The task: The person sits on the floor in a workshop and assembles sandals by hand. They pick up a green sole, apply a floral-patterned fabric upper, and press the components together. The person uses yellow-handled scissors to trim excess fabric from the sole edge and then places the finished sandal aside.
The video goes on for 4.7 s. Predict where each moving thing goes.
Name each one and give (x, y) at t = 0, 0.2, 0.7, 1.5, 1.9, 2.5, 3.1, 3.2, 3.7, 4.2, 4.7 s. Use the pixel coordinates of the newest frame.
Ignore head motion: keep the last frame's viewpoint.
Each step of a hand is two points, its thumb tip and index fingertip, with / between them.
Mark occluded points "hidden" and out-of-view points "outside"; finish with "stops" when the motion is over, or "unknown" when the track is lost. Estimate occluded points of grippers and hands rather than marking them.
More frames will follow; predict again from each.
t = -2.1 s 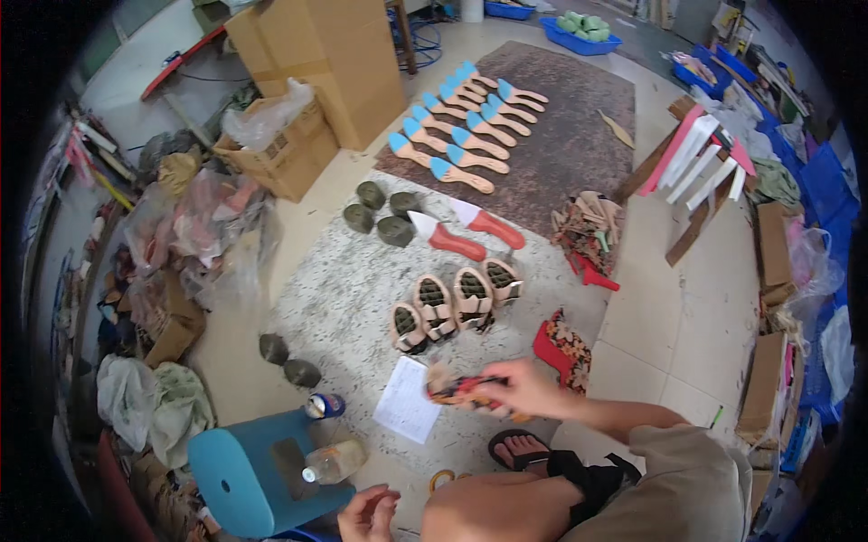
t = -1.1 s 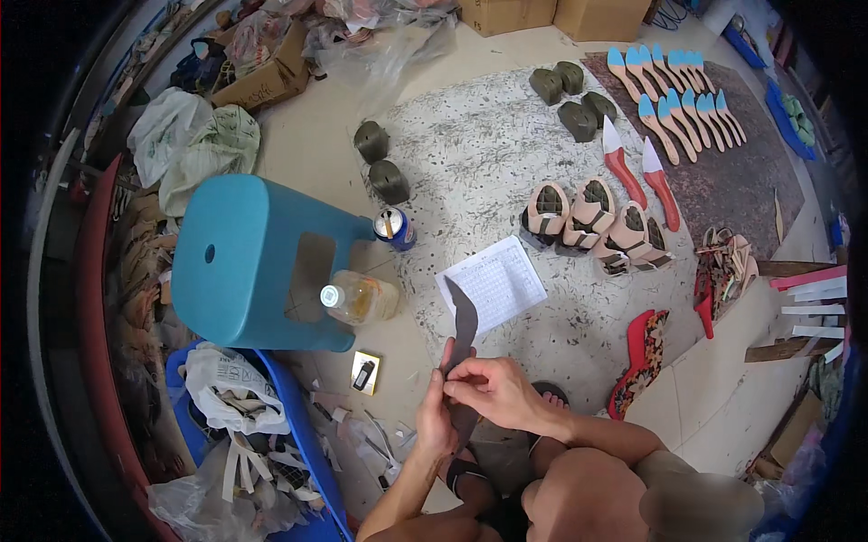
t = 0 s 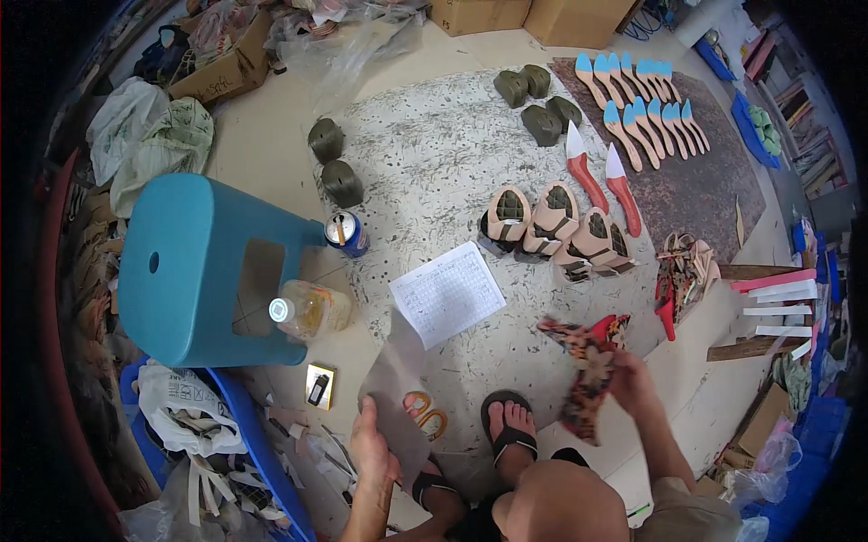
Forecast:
floral fabric piece with grey backing: (395, 400) (417, 423) (426, 429) (461, 439) (420, 425) (255, 489) (373, 467) (362, 467) (392, 435) (399, 439) (399, 442)
floral fabric piece with grey backing: (590, 366) (649, 364) (586, 372) stops
dark green wedge heel block: (342, 183) (342, 183) (342, 183) (342, 183) (342, 183) (349, 161) (466, 484) (407, 489) (396, 497) (395, 501) (392, 503)
left hand: (366, 399)/(388, 391) (394, 396)/(418, 396) (393, 410)/(431, 414) (468, 418)/(468, 412) (424, 434)/(427, 426) (270, 503)/(269, 483) (380, 482)/(393, 468) (373, 476)/(385, 459) (361, 482)/(379, 454) (363, 490)/(380, 458) (362, 492)/(379, 461)
right hand: (623, 356)/(607, 353) (662, 357)/(656, 358) (639, 405)/(623, 369) outside (397, 153)/(379, 90) (365, 170)/(347, 128) (468, 515)/(474, 439) (417, 516)/(419, 462) (425, 497)/(416, 492) (424, 503)/(413, 497) (425, 503)/(410, 499)

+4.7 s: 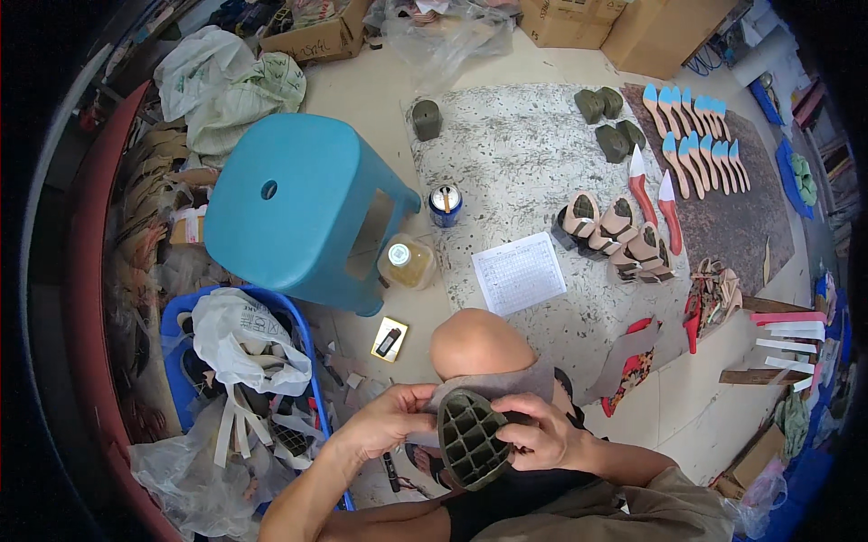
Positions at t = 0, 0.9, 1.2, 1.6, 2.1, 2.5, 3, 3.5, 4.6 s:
floral fabric piece with grey backing: (486, 383) (465, 368) (374, 355) (431, 375) (441, 370) (456, 377) (460, 383) (469, 384) (469, 384)
dark green wedge heel block: (473, 438) (452, 436) (417, 430) (455, 423) (457, 430) (463, 430) (467, 431) (474, 432) (471, 420)
left hand: (444, 428)/(461, 402) (426, 431)/(424, 369) (412, 432)/(340, 313) (445, 423)/(386, 357) (445, 425)/(392, 371) (450, 429)/(403, 371) (453, 426)/(413, 372) (464, 422)/(455, 405) (454, 415)/(442, 403)
right hand: (496, 443)/(498, 430) (498, 442)/(487, 437) (467, 422)/(419, 440) (483, 381)/(458, 337) (462, 346)/(442, 352) (477, 359)/(456, 364) (481, 376)/(459, 382) (476, 381)/(472, 385) (477, 383)/(478, 383)

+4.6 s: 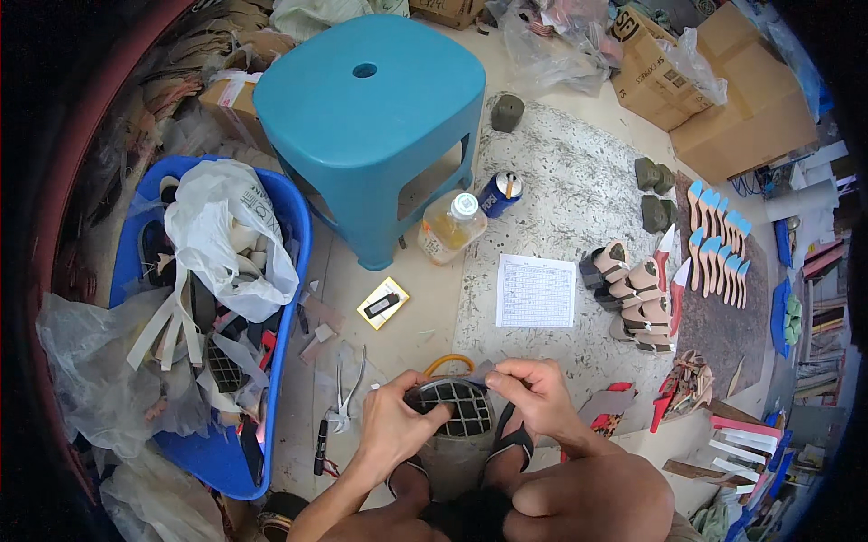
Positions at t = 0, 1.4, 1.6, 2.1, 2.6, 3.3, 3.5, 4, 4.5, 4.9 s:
floral fabric piece with grey backing: (475, 378) (462, 393) (454, 402) (467, 444) (434, 353) (466, 343) (469, 343) (457, 339) (446, 356) (417, 386)
dark green wedge heel block: (453, 420) (448, 421) (454, 426) (455, 423) (378, 362) (398, 376) (403, 375) (404, 371) (424, 367) (434, 358)
left hand: (441, 408)/(429, 391) (438, 408)/(429, 385) (437, 411)/(433, 391) (445, 426)/(444, 367) (385, 377)/(326, 335) (407, 389)/(354, 349) (410, 388)/(360, 349) (407, 386)/(366, 348) (424, 382)/(391, 350) (425, 378)/(404, 347)
right hand: (491, 377)/(487, 379) (483, 453)/(468, 354) (475, 451)/(452, 377) (490, 437)/(469, 384) (464, 338)/(427, 341) (526, 327)/(496, 318) (527, 329)/(497, 321) (511, 335)/(479, 338) (488, 345)/(464, 315) (474, 357)/(459, 330)

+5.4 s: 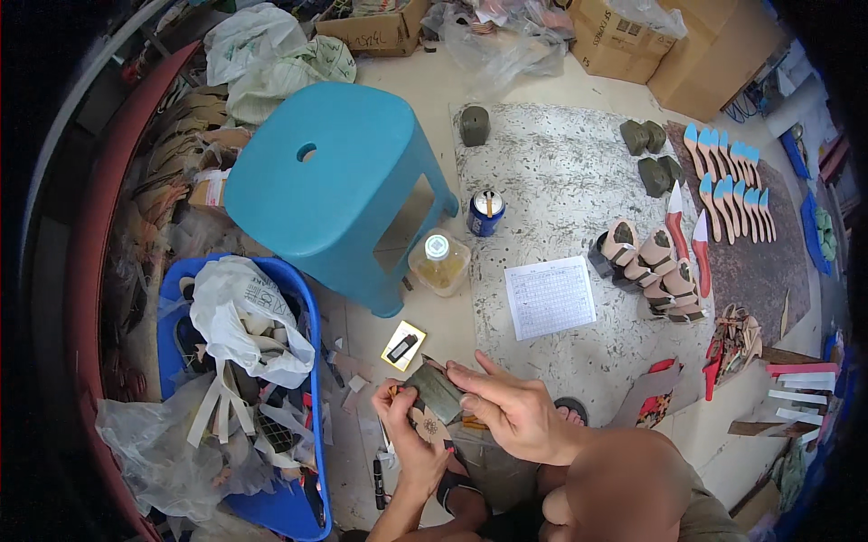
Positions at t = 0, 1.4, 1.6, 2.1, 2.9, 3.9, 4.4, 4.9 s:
floral fabric piece with grey backing: (430, 427) (465, 388) (474, 406) (465, 410) (471, 413) (465, 411) (467, 419) (464, 418)
dark green wedge heel block: (437, 397) (456, 410) (465, 428) (467, 413) (471, 417) (465, 416) stops
left hand: (450, 412)/(411, 389) (452, 408)/(453, 386) (462, 422)/(472, 403) (448, 424)/(458, 401) (475, 429)/(470, 408) (467, 428)/(465, 416) (463, 433)/(463, 420) (452, 432)/(456, 420)
right hand: (465, 403)/(453, 369) (514, 426)/(485, 362) (513, 430)/(473, 416) (504, 419)/(507, 407) (479, 399)/(479, 407) (483, 406)/(484, 403) (482, 409)/(483, 411) (483, 414)/(485, 415)

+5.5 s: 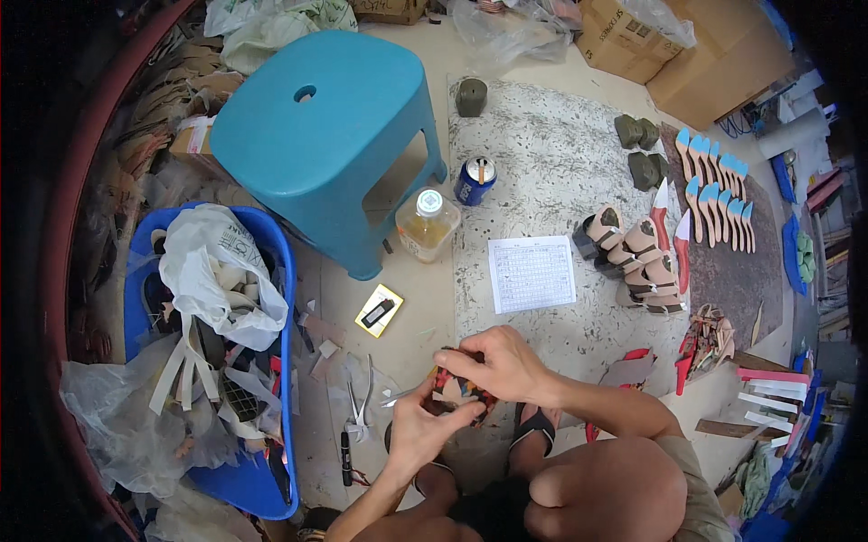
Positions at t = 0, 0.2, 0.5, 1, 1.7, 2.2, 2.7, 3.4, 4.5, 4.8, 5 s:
floral fabric piece with grey backing: (458, 389) (454, 389) (440, 391) (439, 392) (428, 382) (436, 332) (409, 361) (397, 359) (389, 356) stops
dark green wedge heel block: (456, 394) (452, 395) (440, 395) (439, 395) (430, 387) (430, 334) (405, 382) (404, 378) (401, 374) (392, 373) (389, 370)
left hand: (475, 408)/(459, 385) (464, 406)/(454, 384) (423, 397)/(436, 388) (397, 383)/(429, 372) (389, 365)/(428, 359) (364, 355)/(424, 341) (358, 345)/(394, 331) (343, 343)/(379, 331) (343, 344)/(375, 332) (344, 345)/(373, 331) (340, 346)/(368, 330)
right hand: (446, 363)/(468, 370) (450, 382)/(458, 376) (461, 405)/(443, 377) (472, 420)/(433, 356) (450, 414)/(424, 382) (447, 368)/(456, 301) (425, 365)/(410, 324) (440, 364)/(414, 329) (422, 365)/(400, 330) stops

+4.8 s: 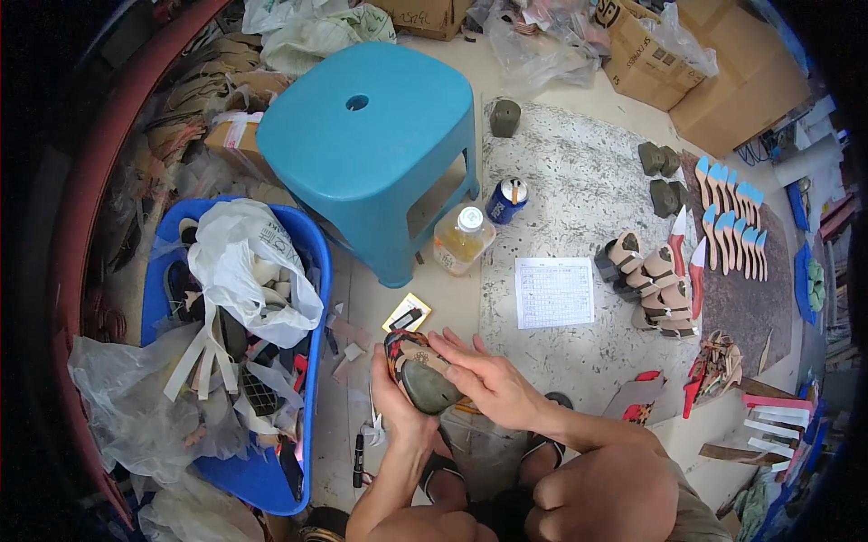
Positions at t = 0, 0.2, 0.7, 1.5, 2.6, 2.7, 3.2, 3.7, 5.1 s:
floral fabric piece with grey backing: (416, 358) (417, 355) (417, 357) (422, 356) (412, 357) (412, 357) (409, 357) (415, 356) (451, 385)
dark green wedge heel block: (423, 377) (419, 374) (419, 377) (421, 376) (405, 377) (406, 376) (404, 377) (411, 375) (430, 390)
right hand: (453, 373)/(432, 338) (453, 373)/(432, 340) (455, 379)/(435, 354) (457, 381)/(444, 355) (439, 386)/(427, 359) (439, 383)/(426, 358) (441, 380)/(429, 357) (448, 380)/(445, 361) (454, 404)/(445, 378)

